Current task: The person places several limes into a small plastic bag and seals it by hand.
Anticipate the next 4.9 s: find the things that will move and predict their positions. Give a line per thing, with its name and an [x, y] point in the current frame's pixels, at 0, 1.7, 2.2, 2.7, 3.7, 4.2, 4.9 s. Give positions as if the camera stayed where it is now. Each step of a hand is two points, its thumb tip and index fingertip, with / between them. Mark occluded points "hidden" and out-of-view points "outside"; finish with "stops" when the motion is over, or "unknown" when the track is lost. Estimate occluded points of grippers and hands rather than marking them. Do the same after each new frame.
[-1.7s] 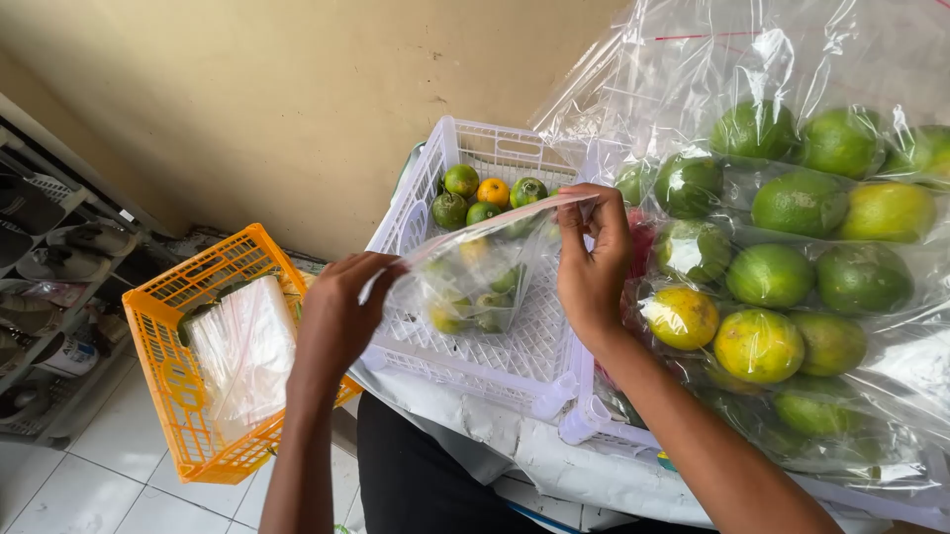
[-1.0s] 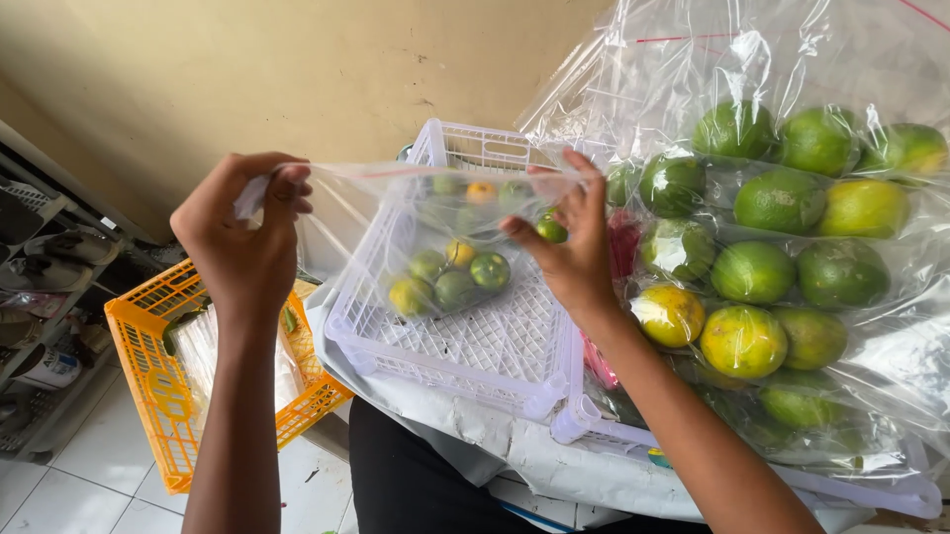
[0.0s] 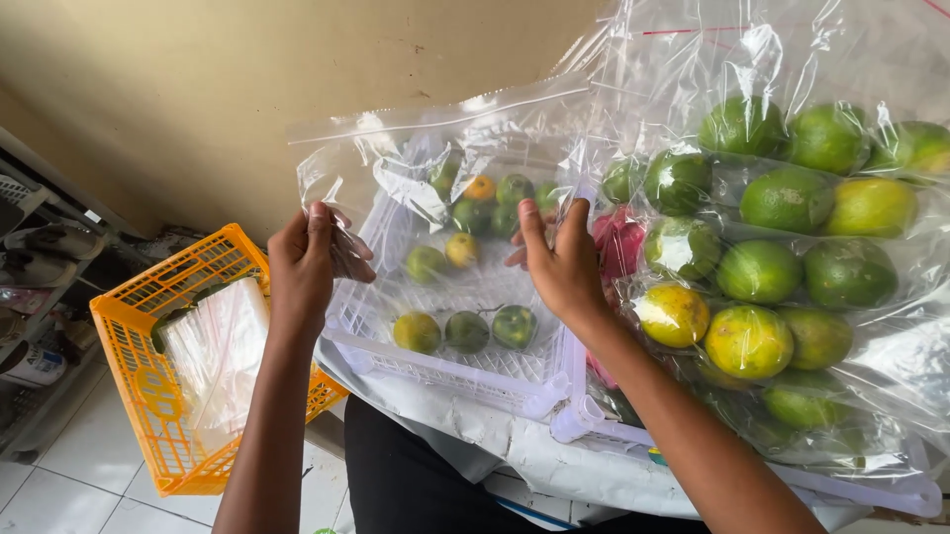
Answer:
clear zip bag with three limes: [453, 237] [940, 149] [893, 52] [875, 12] outside outside outside
left hand: [316, 206]/[347, 227] outside unknown

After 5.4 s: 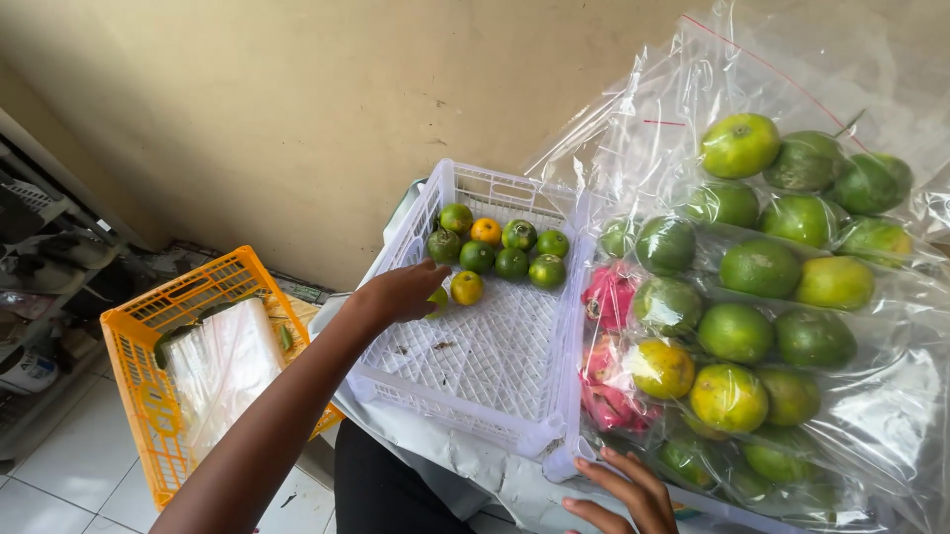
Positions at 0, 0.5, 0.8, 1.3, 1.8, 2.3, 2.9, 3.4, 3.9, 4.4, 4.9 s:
empty clear zip bag with red seal: [230, 371] [230, 371] [230, 371] [230, 371] [236, 369] [235, 375] [224, 371] [213, 348] [169, 248] [333, 195] [453, 291]
light green lime: [435, 301] [445, 288] [441, 278] [431, 276] stops
left hand: [434, 313]/[452, 275] [434, 284]/[440, 277] [427, 258]/[434, 252] [243, 378]/[212, 375] [251, 412]/[214, 416] [221, 405]/[219, 413] [204, 341]/[212, 347] [170, 298]/[185, 298] [128, 224]/[124, 249] [377, 224]/[361, 244] [504, 356]/[495, 358]
right hand: outside/[560, 503] [531, 504]/[541, 470] [530, 498]/[541, 462] [550, 447]/[529, 438] [539, 443]/[546, 427] [507, 512]/[527, 434] [513, 512]/[525, 439] stops

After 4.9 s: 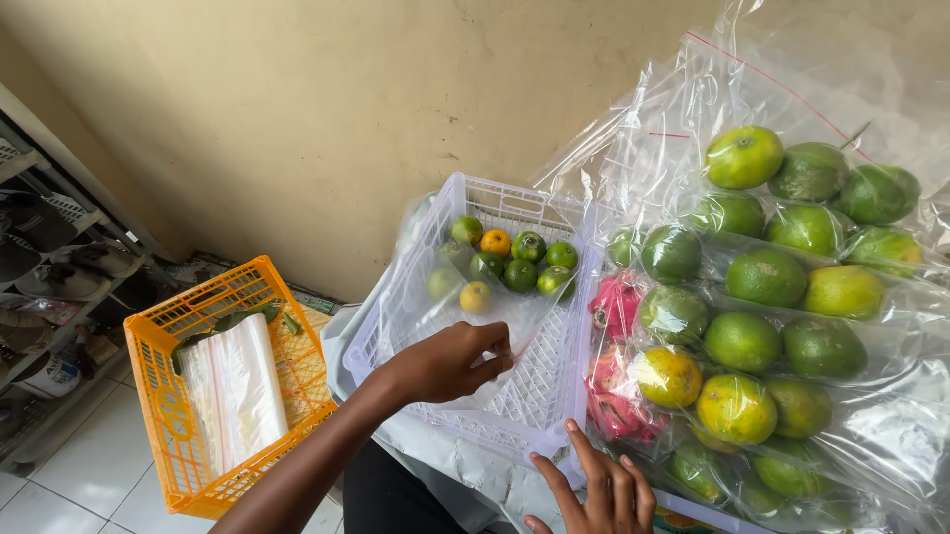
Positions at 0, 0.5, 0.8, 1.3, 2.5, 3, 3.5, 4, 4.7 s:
empty clear zip bag with red seal: [460, 297] [482, 312] [501, 302] [555, 353] hidden [720, 391] [524, 362] [393, 398] [421, 375]
left hand: [511, 364]/[502, 365] [480, 338]/[485, 358] [476, 331]/[481, 349] [597, 523]/[588, 441] [551, 324]/[508, 278] [520, 279]/[488, 290] [334, 358]/[319, 380] [460, 416]/[455, 426] [481, 307]/[469, 324]
right hand: [523, 515]/[538, 447] [524, 511]/[536, 447] [518, 509]/[544, 442] [630, 412]/[625, 371] unknown

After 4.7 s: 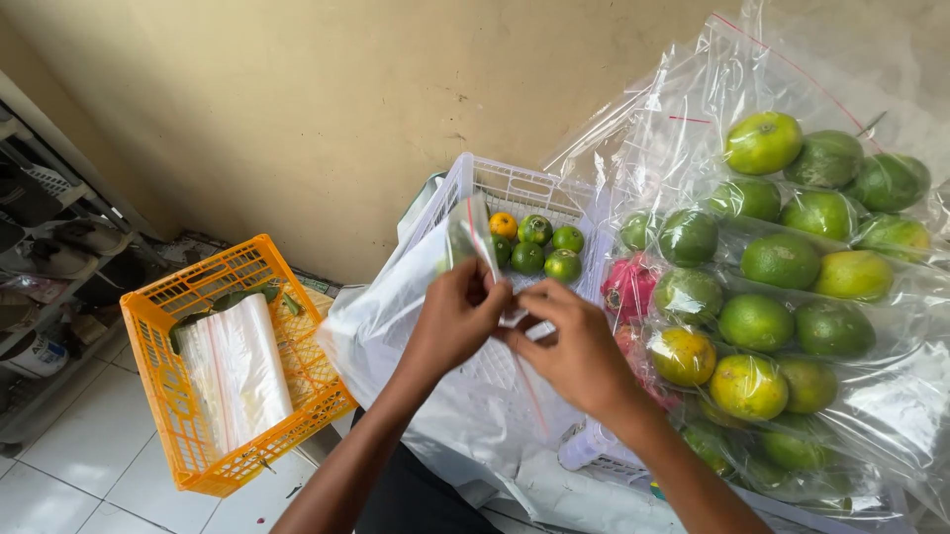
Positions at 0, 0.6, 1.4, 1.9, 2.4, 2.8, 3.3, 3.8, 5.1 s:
empty clear zip bag with red seal: [445, 349] [484, 254] [466, 305] [484, 315] [477, 302] [486, 313] [482, 315] [477, 307] [460, 288]
left hand: [506, 283]/[493, 299] [491, 228]/[491, 227] [447, 280]/[444, 284] [466, 286]/[465, 295] [456, 280]/[459, 306] [447, 279]/[454, 308] [460, 273]/[461, 308] [441, 276]/[453, 313] [409, 261]/[401, 275]
right hand: [503, 335]/[498, 309] [529, 245]/[532, 225] [449, 281]/[445, 270] [453, 278]/[455, 291] [456, 290]/[454, 285] [452, 287]/[458, 312] [460, 286]/[456, 311] [460, 287]/[460, 310] [467, 277]/[477, 299]

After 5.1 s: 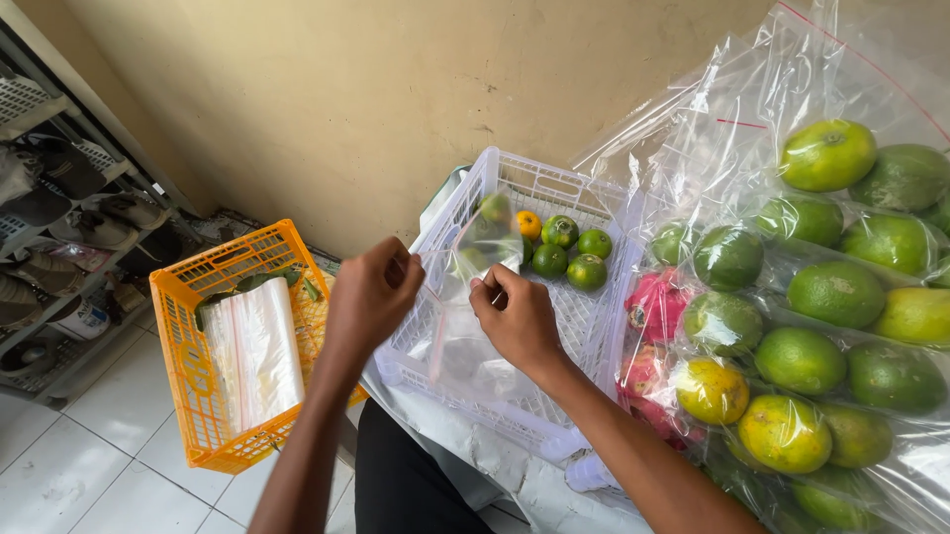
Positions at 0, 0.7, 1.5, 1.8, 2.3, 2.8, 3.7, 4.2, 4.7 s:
empty clear zip bag with red seal: [468, 297] [418, 280] [427, 296] [427, 294] [472, 289] [484, 279] stops
left hand: [416, 266]/[407, 280] [307, 228]/[299, 232] [360, 260]/[368, 257] [347, 239]/[353, 239] [476, 296]/[424, 222] [438, 280]/[441, 244] [438, 273]/[435, 245] [488, 285]/[479, 274] [460, 291]/[463, 255]
right hand: [477, 286]/[485, 309] [496, 285]/[498, 296] [478, 281]/[487, 284] [485, 273]/[493, 277] [478, 277]/[506, 265] [533, 285]/[522, 257] [518, 279]/[523, 257] [472, 291]/[486, 271] [521, 288]/[519, 264]

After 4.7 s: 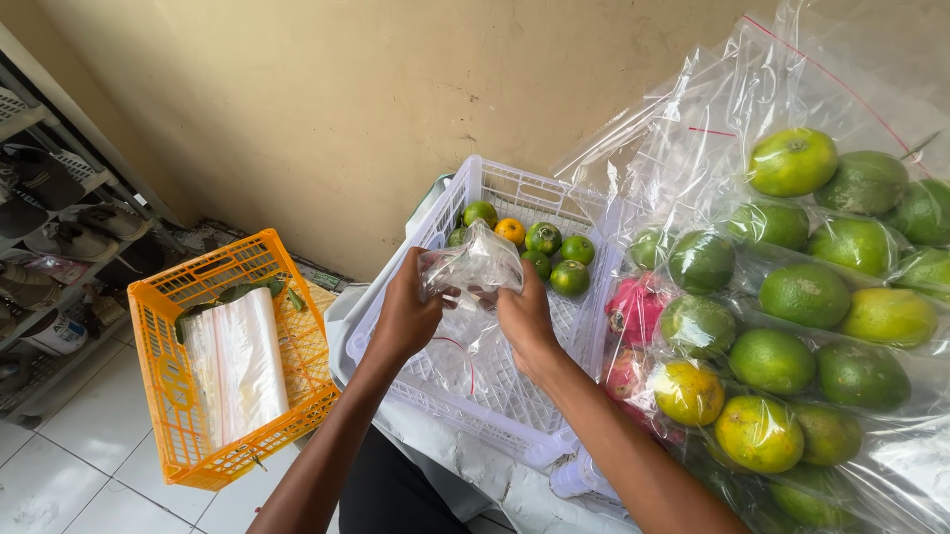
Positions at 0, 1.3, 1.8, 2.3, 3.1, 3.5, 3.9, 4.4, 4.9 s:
left hand: [442, 298]/[445, 262] [459, 282]/[441, 262] [447, 298]/[436, 264] [469, 287]/[451, 272] [456, 289]/[441, 278] [483, 295]/[445, 265] [455, 288]/[442, 282] [468, 299]/[446, 250] [448, 273]/[453, 260]
right hand: [503, 294]/[502, 270] [476, 290]/[491, 264] [505, 291]/[507, 266] [465, 290]/[480, 270] [477, 291]/[483, 276] [509, 283]/[508, 259] [466, 280]/[495, 250] [490, 284]/[495, 266] [479, 282]/[502, 263]

